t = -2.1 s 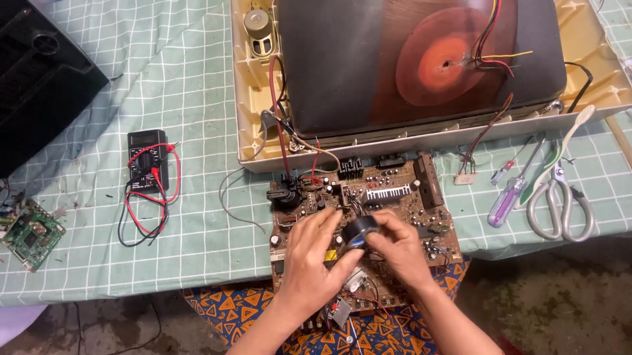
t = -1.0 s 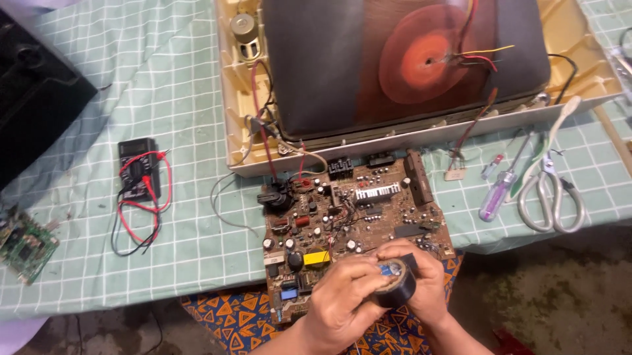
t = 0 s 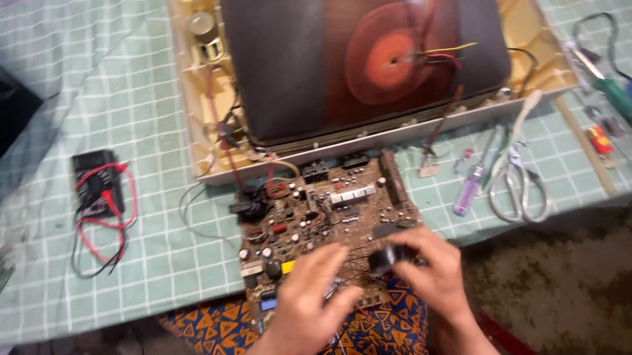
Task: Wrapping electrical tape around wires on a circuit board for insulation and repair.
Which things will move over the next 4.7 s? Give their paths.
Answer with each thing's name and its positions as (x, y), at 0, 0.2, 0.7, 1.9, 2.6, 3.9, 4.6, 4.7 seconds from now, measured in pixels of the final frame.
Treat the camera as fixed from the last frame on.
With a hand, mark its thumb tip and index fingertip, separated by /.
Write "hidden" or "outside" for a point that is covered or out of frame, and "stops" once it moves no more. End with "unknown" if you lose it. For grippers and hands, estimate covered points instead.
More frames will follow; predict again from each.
black electrical tape roll: (391, 257) (362, 285) (353, 306) (348, 323) hidden (326, 330) (340, 317) (344, 312)
left hand: (360, 289)/(343, 250) (342, 296)/(341, 267) (338, 311)/(339, 280) (354, 346)/(349, 294) (381, 330)/(390, 322) (331, 325)/(323, 294) (335, 329)/(322, 318) (339, 326)/(327, 311)
right hand: (396, 256)/(392, 239) (375, 308)/(369, 265) (374, 300)/(365, 295) (376, 313)/(371, 313) (371, 301)/(371, 298) (337, 301)/(335, 301) (370, 310)/(363, 310) (371, 302)/(365, 304)

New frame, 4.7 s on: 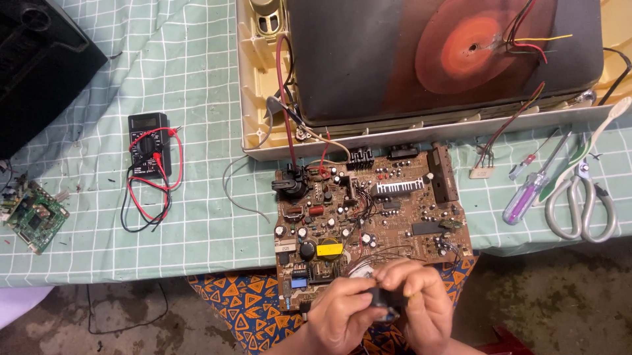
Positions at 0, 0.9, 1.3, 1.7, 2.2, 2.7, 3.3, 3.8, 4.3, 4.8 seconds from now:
black electrical tape roll: (386, 302) (405, 268) (393, 272) (394, 266) (396, 262) (390, 261) (389, 260) (387, 256) stops
bundle of thin dark wires: (361, 257) (351, 257) (353, 254) (350, 252) stops
left hand: (381, 315)/(369, 298) (341, 231)/(338, 218) (350, 221)/(348, 215) (358, 214)/(356, 214) (367, 219)/(367, 203) (360, 207)/(363, 206) (351, 204)/(353, 209) (358, 210)/(364, 213) (350, 200)/(356, 203) (361, 214)/(362, 212)
right hand: (416, 296)/(407, 298) (407, 237)/(401, 243) (379, 244)/(380, 248) (379, 237)/(383, 240) (385, 226)/(382, 236) (379, 228)/(377, 236) (373, 240)/(371, 238) (374, 228)/(374, 232) stops

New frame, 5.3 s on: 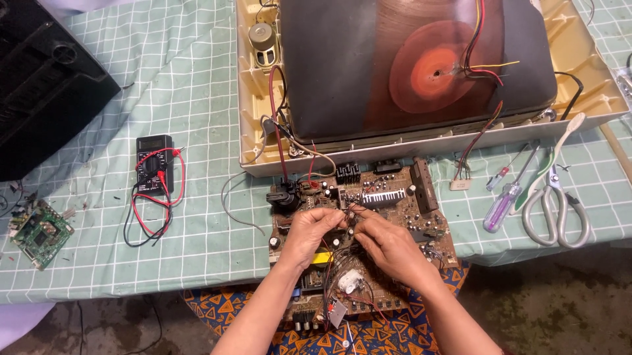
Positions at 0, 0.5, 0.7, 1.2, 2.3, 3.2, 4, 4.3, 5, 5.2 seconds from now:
left hand: (342, 213)/(345, 215) (350, 224)/(350, 221) (349, 220)/(352, 218) (347, 215)/(349, 216) (340, 211)/(342, 203) (354, 233)/(361, 228) (349, 222)/(351, 218) stops
right hand: (357, 235)/(356, 236) (356, 234)/(353, 236) (356, 233)/(353, 235) (355, 236)/(355, 238) (359, 233)/(357, 236) (366, 216)/(361, 215) (358, 214)/(353, 212) (352, 218)/(348, 215) (357, 213)/(353, 212) (356, 215)/(353, 211)

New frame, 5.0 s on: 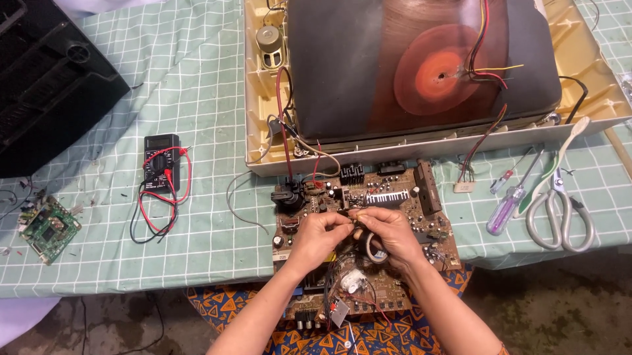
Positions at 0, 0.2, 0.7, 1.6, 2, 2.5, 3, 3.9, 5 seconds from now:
black electrical tape roll: (373, 248) (373, 247) (370, 250) (371, 246) (369, 248) (366, 245) hidden hidden (367, 225)
left hand: (351, 227)/(355, 226) (352, 226)/(358, 222) (350, 228)/(348, 214) (350, 227)/(353, 225) (342, 218)/(348, 220) (347, 223)/(351, 224) stops

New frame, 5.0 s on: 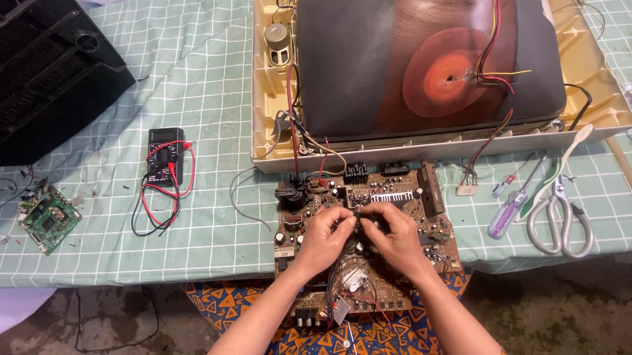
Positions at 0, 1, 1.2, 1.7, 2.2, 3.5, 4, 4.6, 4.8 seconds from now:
right hand: (362, 221)/(363, 213) (358, 230)/(359, 228) (363, 241)/(363, 240) (371, 250)/(374, 246) (372, 224)/(367, 211) (380, 218)/(369, 214) (382, 212)/(365, 214) (382, 210)/(363, 208) (377, 210)/(372, 197)

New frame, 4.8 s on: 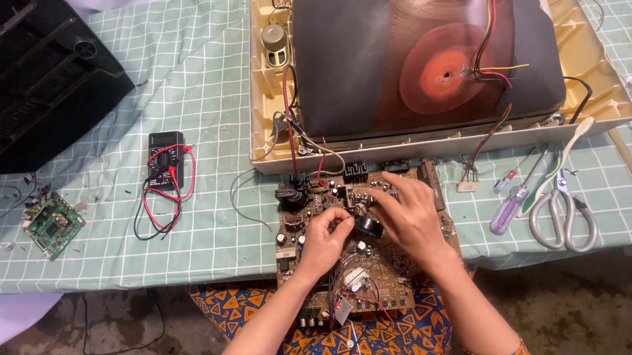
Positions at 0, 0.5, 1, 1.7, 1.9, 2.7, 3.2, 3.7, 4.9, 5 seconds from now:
black electrical tape roll: (368, 227) (362, 225) (361, 215) (362, 214) (361, 212) (364, 215) (369, 226) (370, 231) (356, 199) (357, 199)
left hand: (351, 222)/(355, 223) (356, 220)/(357, 222) (362, 227)/(363, 227) (361, 224)/(362, 225) (361, 224)/(361, 224) (365, 229)/(366, 229) (364, 232)/(366, 233) (367, 233)/(368, 235) (361, 225)/(358, 221) (361, 225)/(356, 221)
right hand: (377, 208)/(371, 196) (368, 234)/(369, 228) (369, 228)/(368, 226) (376, 225)/(382, 209) (369, 223)/(367, 210) (366, 203)/(378, 211) (360, 208)/(387, 226) (362, 212)/(378, 224) (370, 207)/(361, 203) (371, 206)/(361, 202)

